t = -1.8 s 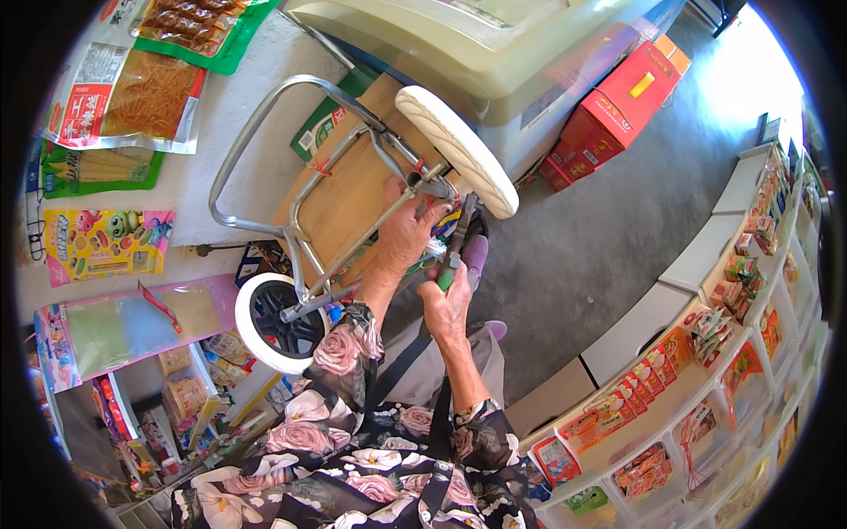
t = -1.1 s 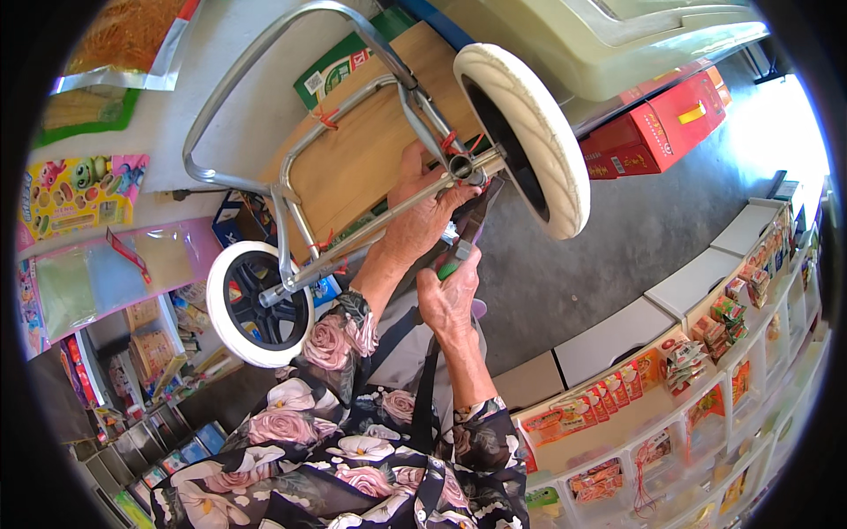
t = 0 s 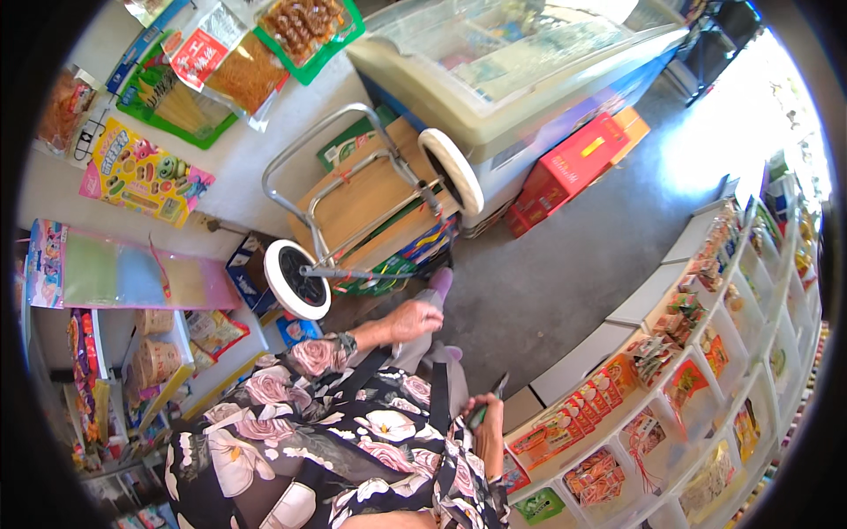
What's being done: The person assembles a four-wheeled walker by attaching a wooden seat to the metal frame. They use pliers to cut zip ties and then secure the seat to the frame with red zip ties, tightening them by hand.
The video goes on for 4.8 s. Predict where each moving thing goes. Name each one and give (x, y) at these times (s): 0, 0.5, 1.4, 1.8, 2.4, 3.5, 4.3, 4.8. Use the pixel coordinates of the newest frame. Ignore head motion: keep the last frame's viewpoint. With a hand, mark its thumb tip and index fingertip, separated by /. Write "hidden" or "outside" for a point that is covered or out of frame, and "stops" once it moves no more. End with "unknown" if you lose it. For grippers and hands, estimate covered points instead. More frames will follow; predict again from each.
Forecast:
green-handled pliers: (486, 403) (481, 425) hidden hidden (522, 505) hidden hidden hidden
crumpled white and blue plastic strip: (414, 287) (408, 320) (413, 335) (417, 340) (428, 330) (452, 370) (471, 383) (476, 383)
left hand: (440, 324)/(441, 318) (440, 291)/(445, 288) (401, 320)/(408, 317) (408, 325)/(411, 320) (413, 320)/(419, 315) (424, 345)/(430, 338) (313, 131)/(309, 126) (320, 133)/(320, 137)
right hand: (483, 395)/(479, 396) (480, 416)/(474, 415) (535, 496)/(528, 490) (543, 482)/(536, 486) (544, 495)/(538, 494) (465, 379)/(457, 378) (467, 391)/(462, 388) (470, 389)/(467, 386)

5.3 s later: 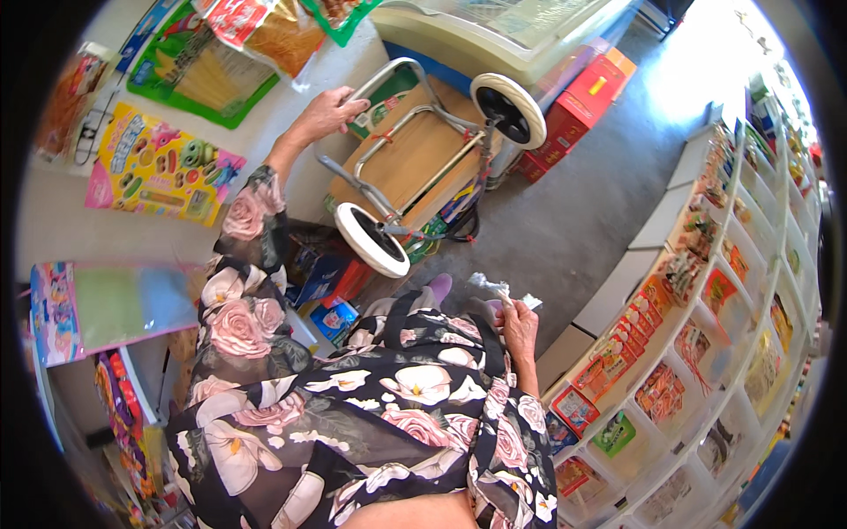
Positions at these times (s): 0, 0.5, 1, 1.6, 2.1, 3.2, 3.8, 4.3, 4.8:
metal-framed wheeled cart with wooden boards: (417, 161) (418, 156) (419, 166) (433, 175) (489, 222) (539, 333) (582, 419) (567, 417) (587, 370)
crumpled white and blue plastic strip: (503, 292) (500, 286) (508, 297) (523, 259) (542, 254) (557, 365) outside outside (484, 503)
left hand: (367, 103)/(360, 106) (362, 104)/(364, 102) (366, 114)/(367, 108) (389, 131)/(391, 135) (490, 230)/(488, 235) (477, 289)/(474, 293) (566, 256)/(560, 286) (680, 236)/(685, 258) unknown
right hand: (508, 303)/(502, 302) (500, 296)/(491, 303) (505, 303)/(498, 306) (523, 279)/(521, 273) (501, 254)/(489, 246) (567, 422)/(558, 404) outside outside (488, 448)/(500, 437)

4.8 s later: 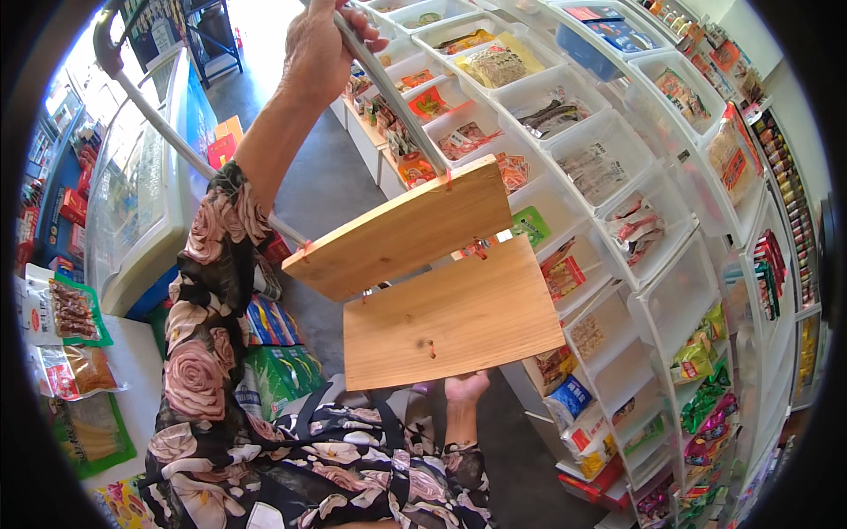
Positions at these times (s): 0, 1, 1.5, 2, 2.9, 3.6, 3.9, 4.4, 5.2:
metal-framed wheeled cart with wooden boards: (417, 251) (393, 243) (405, 252) (385, 247) (350, 292) (351, 292) (353, 297) (332, 298) (328, 278)
crumpled white and blue plastic strip: (536, 365) (491, 340) (496, 268) (470, 280) (428, 299) (464, 394) (466, 378) (455, 196) (416, 272)
left hand: outside (390, 13)/(401, 31) outside/(435, 17) outside/(454, 8) (346, 192)/(348, 211) (402, 272)/(394, 286) (411, 290)/(402, 286) (394, 361)/(395, 355) (301, 311)/(294, 279)
right hand: (485, 357)/(476, 344) (509, 350)/(503, 350) (464, 289)/(475, 266) (437, 289)/(444, 282) (448, 288)/(442, 284) (469, 392)/(466, 384) (477, 364)/(471, 350) (421, 213)/(444, 199) (407, 209)/(411, 198)

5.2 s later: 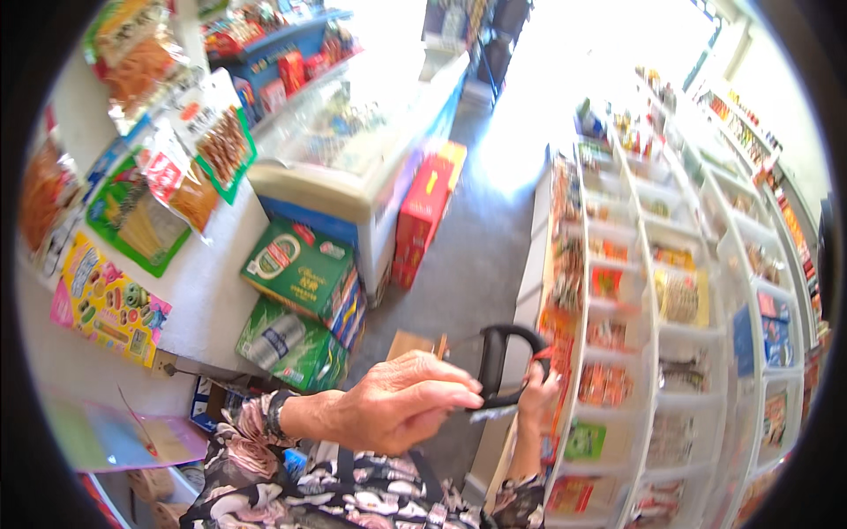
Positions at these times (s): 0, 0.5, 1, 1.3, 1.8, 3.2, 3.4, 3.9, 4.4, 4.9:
metal-framed wheeled cart with wooden boards: (437, 354) (431, 378) (508, 356) (428, 378) (428, 378) (418, 378) (428, 387) (427, 353) (432, 356) (432, 438)
crumpled white and blue plastic strip: (498, 413) (502, 403) (502, 410) (511, 412) hidden (431, 430) (416, 485) (409, 497) (420, 494) outside
right hand: (537, 367)/(546, 359) (530, 360)/(536, 357) (535, 356)/(535, 360) (538, 361)/(539, 366) (545, 366)/(546, 373) (474, 420)/(478, 423) (476, 496)/(485, 495) (432, 481)/(430, 482) (447, 494)/(447, 497) outside

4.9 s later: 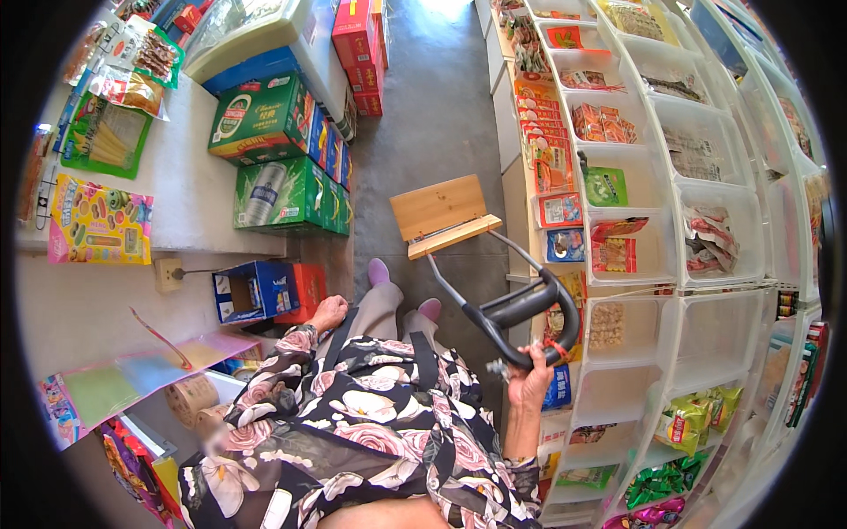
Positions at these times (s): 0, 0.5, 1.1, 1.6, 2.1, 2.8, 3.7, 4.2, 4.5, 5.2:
metal-framed wheeled cart with wooden boards: (454, 235) (435, 211) (455, 200) (444, 185) (448, 164) (447, 157) stops
crumpled white and blue plastic strip: (502, 369) (456, 236) (538, 217) (501, 128) (461, 57) (501, 67) hidden hidden hidden hidden
left hand: (345, 306)/(345, 308) (332, 311)/(333, 313) (326, 291)/(327, 294) (311, 277)/(312, 282) (332, 297)/(336, 302) (348, 265)/(351, 268) (378, 203)/(379, 205) (398, 118)/(380, 100) (421, 94)/(407, 74) (424, 122)/(407, 102)
right hand: (533, 347)/(538, 345) (502, 189)/(503, 195) (565, 166)/(568, 166) (537, 99)/(536, 97) (469, 39)/(464, 38) (512, 27)/(507, 19) (501, 282)/(499, 286) (495, 286)/(490, 290) (469, 300)/(465, 301) (491, 240)/(490, 236)

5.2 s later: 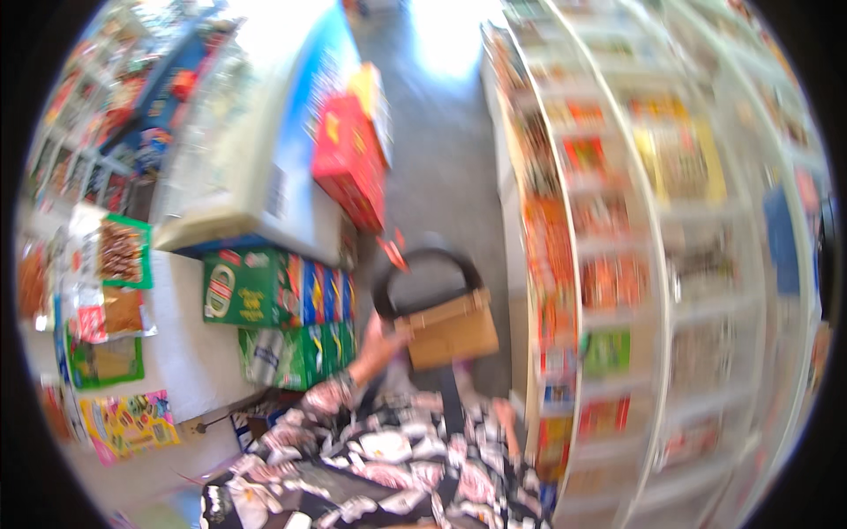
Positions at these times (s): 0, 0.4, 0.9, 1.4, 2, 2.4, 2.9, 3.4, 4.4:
metal-framed wheeled cart with wooden boards: (443, 312) (441, 318) (443, 313) (442, 290) (430, 277) (435, 244) (423, 239) (414, 262) (332, 324)
crumpled white and blue plastic strip: hidden (486, 297) (477, 293) (512, 214) (422, 289) (415, 315) (495, 237) (550, 203) (497, 270)
left hand: (411, 332)/(394, 302) (409, 325)/(402, 315) (399, 301)/(394, 295) (325, 75)/(318, 106) (366, 306)/(367, 309) (389, 311)/(396, 302) (374, 310)/(373, 296) (336, 336)/(329, 322) (243, 397)/(240, 386)
right hand: (486, 398)/(486, 390) (481, 309)/(487, 286) (476, 286)/(487, 281) (524, 191)/(510, 209) (462, 85)/(455, 176) (536, 126)/(496, 212) (638, 128)/(601, 178) (659, 117)/(652, 143) (570, 220)/(555, 235)

